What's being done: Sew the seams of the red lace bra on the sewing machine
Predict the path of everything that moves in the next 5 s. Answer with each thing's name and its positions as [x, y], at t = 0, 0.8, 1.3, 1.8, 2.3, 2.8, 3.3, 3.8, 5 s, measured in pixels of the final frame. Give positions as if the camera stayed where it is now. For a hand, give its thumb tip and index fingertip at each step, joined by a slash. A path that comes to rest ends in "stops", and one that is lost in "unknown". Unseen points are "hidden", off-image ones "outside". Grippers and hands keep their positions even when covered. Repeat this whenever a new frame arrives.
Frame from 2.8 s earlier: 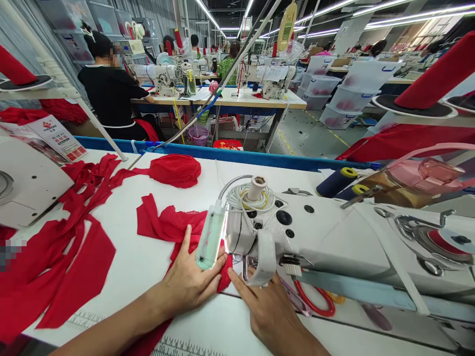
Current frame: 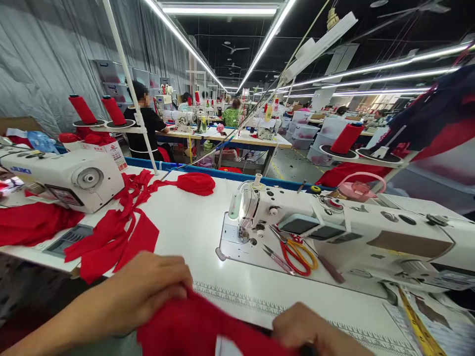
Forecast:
red lace bra: [215, 331] [233, 269] [233, 266] [233, 265] [233, 264] [233, 261] [233, 264] stops
left hand: [181, 282]/[186, 292] [226, 284]/[227, 251] [223, 280]/[227, 250] [223, 288]/[230, 253] [222, 290]/[229, 251] [226, 286]/[234, 251] [226, 283]/[230, 251] [245, 311]/[244, 285] [241, 292]/[243, 301]

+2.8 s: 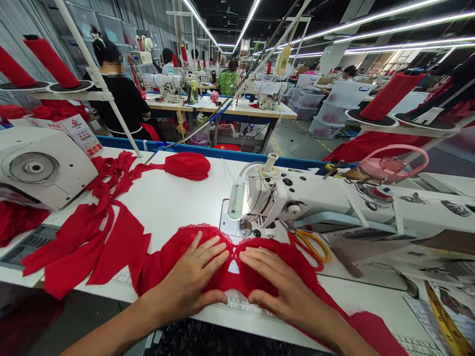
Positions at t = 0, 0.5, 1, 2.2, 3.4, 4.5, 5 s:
red lace bra: [234, 266] [233, 266] [235, 267] [236, 269] [236, 269] [238, 318] [233, 319]
scissors with red and yellow handles: [309, 246] [309, 246] [309, 246] [309, 247] hidden [320, 254] [320, 254]
left hand: [227, 298]/[234, 254] [225, 288]/[229, 250] [251, 330]/[248, 294] [244, 302]/[247, 311] [206, 292]/[221, 283] [162, 338]/[186, 327] [183, 266]/[176, 279]
right hand: [247, 299]/[237, 258] [244, 296]/[237, 253] [260, 282]/[246, 281] [329, 251]/[315, 244] unknown

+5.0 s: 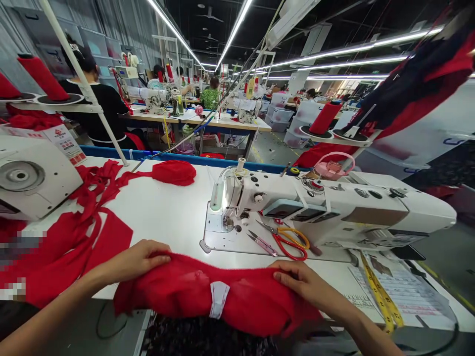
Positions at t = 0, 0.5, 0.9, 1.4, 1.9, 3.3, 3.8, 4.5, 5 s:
red lace bra: [218, 295] [215, 295] [216, 287] [215, 285] [216, 284] [219, 290] [218, 298] [225, 239] [219, 254]
left hand: [174, 257]/[167, 270] [188, 246]/[198, 242] [223, 294]/[228, 296] [221, 295]/[227, 300] [217, 296]/[226, 300] [214, 272]/[224, 265] [218, 285]/[218, 274] [152, 258]/[168, 252] [216, 267]/[218, 241]
right hand: [271, 271]/[270, 281] [265, 266]/[260, 267] [249, 274]/[236, 272] [248, 268]/[233, 268] [249, 268]/[234, 268] [246, 271]/[237, 263] [249, 290]/[252, 279] [299, 264]/[273, 255] [228, 268]/[217, 248]

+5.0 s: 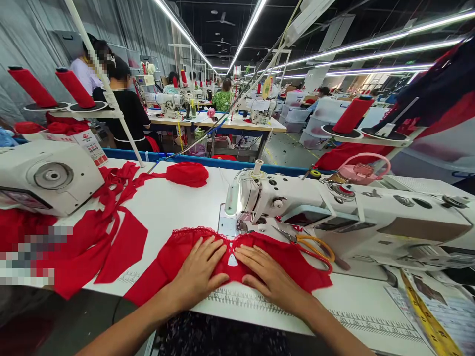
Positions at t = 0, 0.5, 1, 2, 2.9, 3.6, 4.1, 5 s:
red lace bra: [232, 260] [233, 259] [233, 257] [232, 260] [234, 281] outside outside [231, 259]
left hand: [229, 273]/[231, 246] [225, 277]/[229, 244] [226, 268]/[226, 237] [228, 246]/[230, 235] [232, 256]/[231, 260] outside [146, 313]/[163, 314] [222, 263]/[235, 258]
right hand: [242, 275]/[231, 253] [245, 279]/[240, 249] [237, 273]/[236, 242] [253, 255]/[240, 245] [241, 256]/[242, 263] [286, 347]/[247, 307] outside [250, 271]/[233, 260]

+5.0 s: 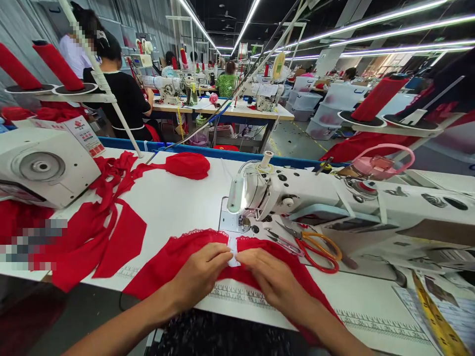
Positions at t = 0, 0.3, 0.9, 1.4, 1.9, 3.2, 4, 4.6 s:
left hand: [222, 262]/[237, 258] [215, 272]/[229, 257] [214, 291]/[233, 255] [212, 294]/[231, 255] [211, 295]/[231, 254] [211, 295]/[231, 255] [211, 295]/[231, 256] [222, 272]/[234, 254]
right hand: [253, 272]/[235, 260] [246, 293]/[233, 251] [258, 303]/[235, 251] [260, 300]/[235, 252] [258, 302]/[235, 253] [259, 301]/[235, 253] [263, 306]/[234, 253] [243, 280]/[232, 251]

